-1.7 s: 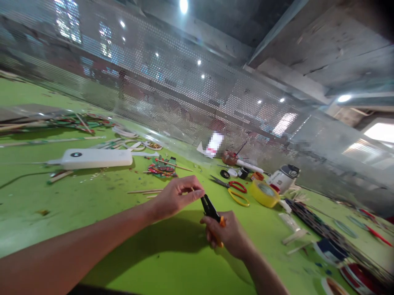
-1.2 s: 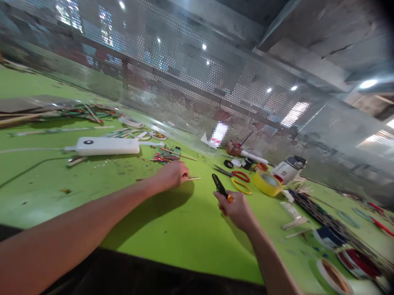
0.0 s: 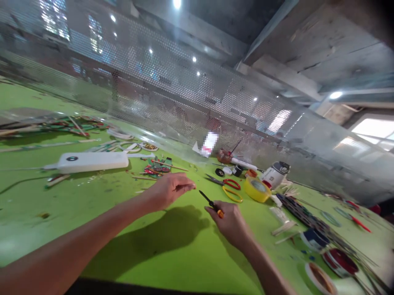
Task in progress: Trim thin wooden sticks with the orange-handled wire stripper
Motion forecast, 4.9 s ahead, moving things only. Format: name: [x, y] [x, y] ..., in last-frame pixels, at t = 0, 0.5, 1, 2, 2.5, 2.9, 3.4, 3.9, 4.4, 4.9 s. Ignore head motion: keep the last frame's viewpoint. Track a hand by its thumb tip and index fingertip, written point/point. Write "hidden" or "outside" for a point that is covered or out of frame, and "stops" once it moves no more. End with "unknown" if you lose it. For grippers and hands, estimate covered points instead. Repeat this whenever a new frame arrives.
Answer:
orange-handled wire stripper: [215, 207] [243, 221] [246, 227] [246, 229] [246, 227] [246, 228] [245, 227] [243, 230] [245, 243] outside
thin wooden stick: [187, 186] [196, 206] [196, 210] [195, 213] [195, 213] [195, 213] [195, 213] [194, 218] [170, 218] [151, 283]
left hand: [194, 188]/[195, 191] [202, 208]/[207, 212] [201, 210]/[207, 219] [202, 213]/[202, 230] [202, 214]/[202, 229] [202, 215]/[203, 230] [203, 215]/[202, 231] [204, 219]/[193, 235] [205, 235]/[200, 249] outside
right hand: [208, 208]/[213, 216] [260, 227]/[244, 215] [270, 236]/[250, 223] [274, 237]/[246, 212] [271, 236]/[245, 212] [270, 237]/[245, 212] [272, 234]/[246, 213] [273, 235]/[254, 235] [273, 249]/[262, 253] outside

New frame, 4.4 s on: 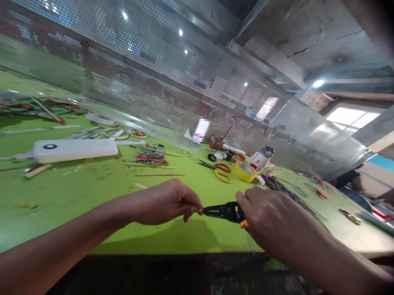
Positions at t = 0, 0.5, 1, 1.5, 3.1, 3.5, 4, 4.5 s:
orange-handled wire stripper: [236, 213] [246, 253] outside outside outside outside outside outside
thin wooden stick: [169, 198] [160, 247] outside outside outside outside outside hidden
left hand: [203, 210]/[198, 221] [198, 255]/[192, 272] outside outside outside outside outside unknown
right hand: [258, 215]/[249, 219] [275, 253]/[260, 258] outside outside outside outside outside outside

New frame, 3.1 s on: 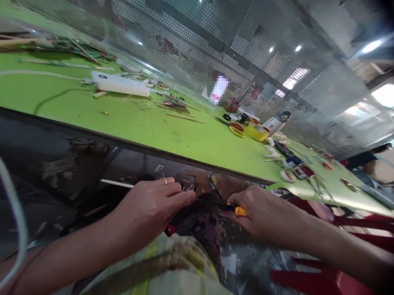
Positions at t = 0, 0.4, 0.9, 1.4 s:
left hand: [179, 203]/[192, 201] [177, 206]/[188, 204] [177, 204]/[182, 213] unknown
right hand: [228, 213]/[234, 217] [226, 214]/[232, 216] [222, 218]/[232, 226] [222, 220]/[231, 228]

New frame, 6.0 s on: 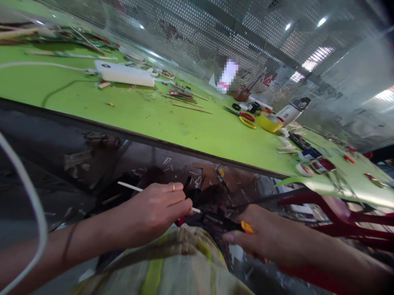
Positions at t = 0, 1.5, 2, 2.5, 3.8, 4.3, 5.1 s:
orange-handled wire stripper: [237, 225] [237, 218] [238, 222] [237, 221] [231, 219] [233, 216] [235, 223]
thin wooden stick: [159, 197] [161, 199] [162, 197] [161, 199] [158, 200] [156, 199] [155, 203]
left hand: [190, 208]/[186, 213] [199, 209]/[186, 220] [195, 209]/[187, 219] [194, 212]/[187, 223] [189, 212]/[182, 222] [186, 211]/[189, 212] [186, 218]/[185, 220]
right hand: [229, 236]/[235, 243] [234, 223]/[243, 226] [230, 238]/[242, 247] [230, 229]/[235, 221] [226, 234]/[249, 243] [227, 230]/[249, 238] [227, 234]/[243, 237]

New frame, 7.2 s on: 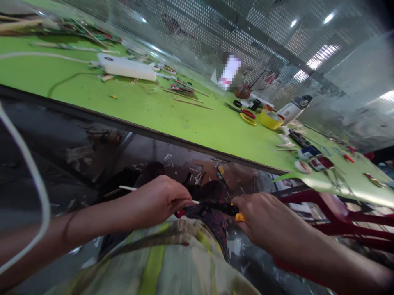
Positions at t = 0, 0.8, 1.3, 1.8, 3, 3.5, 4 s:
orange-handled wire stripper: [232, 211] [229, 214] [231, 219] [230, 219] [227, 224] [237, 219] [230, 221]
left hand: [193, 201]/[185, 213] [192, 201]/[186, 211] [188, 207]/[184, 211] [190, 207]/[180, 218] [181, 219]/[182, 221] unknown
right hand: [239, 216]/[238, 216] [228, 216]/[237, 221] [222, 232]/[240, 245] [229, 223]/[238, 227] [220, 244]/[244, 255] [227, 235]/[246, 247] [222, 239]/[244, 246]

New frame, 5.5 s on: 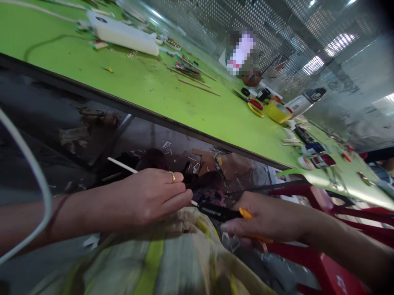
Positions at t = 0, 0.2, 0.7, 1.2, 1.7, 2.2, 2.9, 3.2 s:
orange-handled wire stripper: [234, 216] [233, 204] [237, 196] [233, 197] [228, 188] [229, 194] [227, 197] [225, 196]
thin wooden stick: [153, 181] [155, 184] [174, 201] [175, 195] [175, 206] [178, 206] [178, 203] [181, 195]
left hand: [187, 201]/[182, 204] [181, 197]/[191, 200] [202, 191]/[208, 203] [204, 186]/[207, 191] [204, 181]/[211, 194] [209, 182]/[217, 194] [205, 183]/[204, 199] [201, 184]/[196, 199]
right hand: [224, 230]/[241, 239] [226, 221]/[251, 237] [248, 201]/[229, 178] [227, 200]/[222, 188] [225, 192]/[219, 175] [224, 198]/[219, 182] [219, 199]/[215, 187] [220, 198]/[215, 186]

